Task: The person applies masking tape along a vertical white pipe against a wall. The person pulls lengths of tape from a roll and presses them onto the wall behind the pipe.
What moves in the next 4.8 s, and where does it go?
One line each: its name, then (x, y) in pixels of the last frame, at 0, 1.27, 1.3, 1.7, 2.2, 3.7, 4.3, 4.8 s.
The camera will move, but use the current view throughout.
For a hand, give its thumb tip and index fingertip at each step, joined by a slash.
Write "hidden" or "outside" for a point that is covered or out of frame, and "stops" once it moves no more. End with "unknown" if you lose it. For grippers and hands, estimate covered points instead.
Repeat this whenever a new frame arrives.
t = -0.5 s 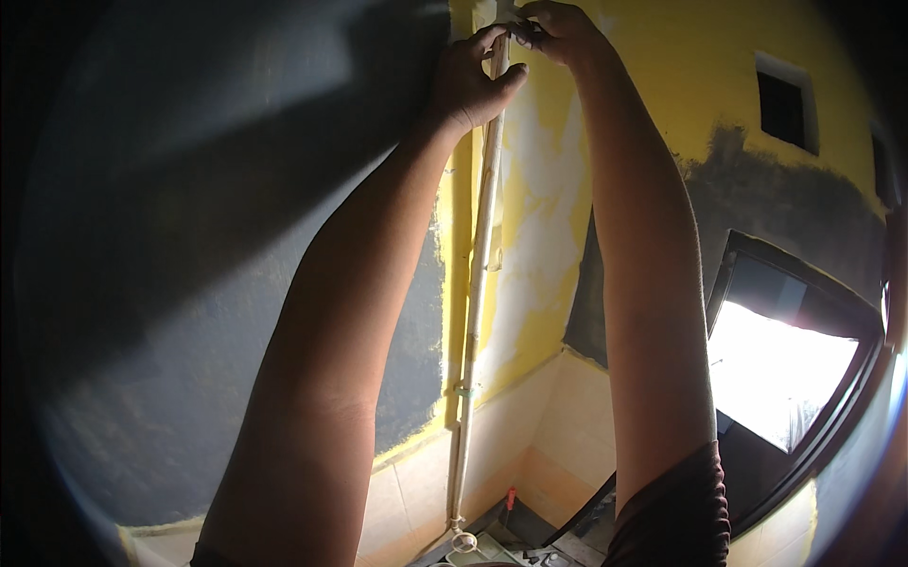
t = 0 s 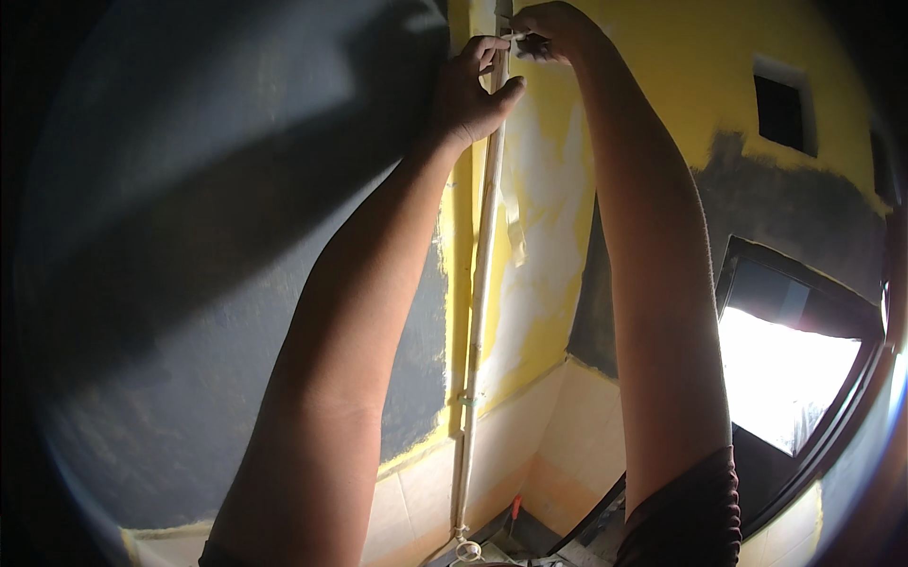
strip of cream masking tape: (508, 177) (561, 160) (567, 165) (567, 163) (508, 177) (544, 98) (539, 102) (540, 148)
left hand: (522, 81)/(510, 44) (518, 84)/(499, 45) (520, 85)/(501, 45) (531, 83)/(509, 41) (515, 82)/(500, 44) (522, 75)/(486, 33) (510, 81)/(487, 25) (507, 86)/(499, 38)
right hand: (502, 18)/(511, 32) (512, 22)/(531, 7) (508, 18)/(527, 7) (521, 17)/(531, 8) (493, 47)/(489, 45) (503, 36)/(515, 43) (507, 19)/(520, 33) (499, 41)/(500, 49)

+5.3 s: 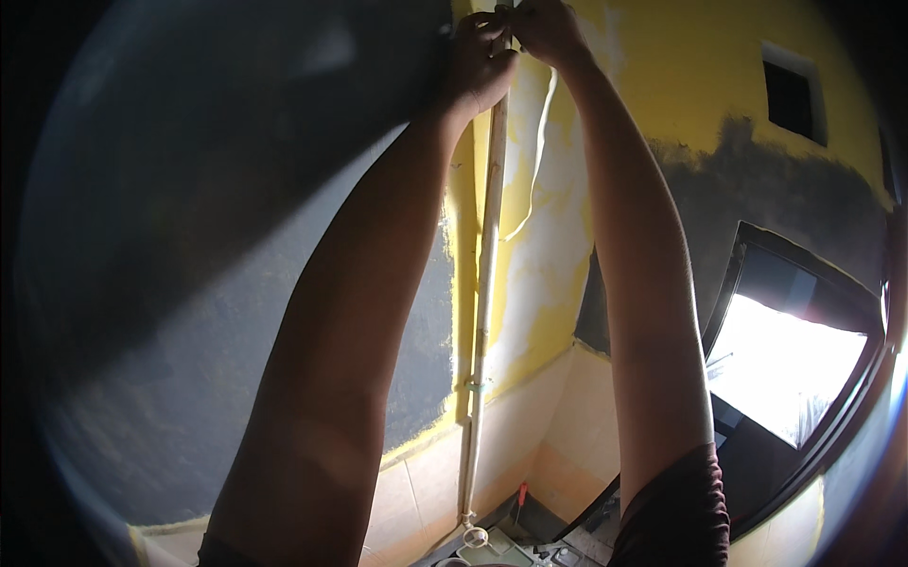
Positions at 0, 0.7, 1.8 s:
left hand: (509, 55)/(511, 23) (509, 73)/(500, 29) (508, 72)/(483, 21)
right hand: (501, 12)/(519, 21) (493, 24)/(507, 15) (577, 564)/(580, 565)

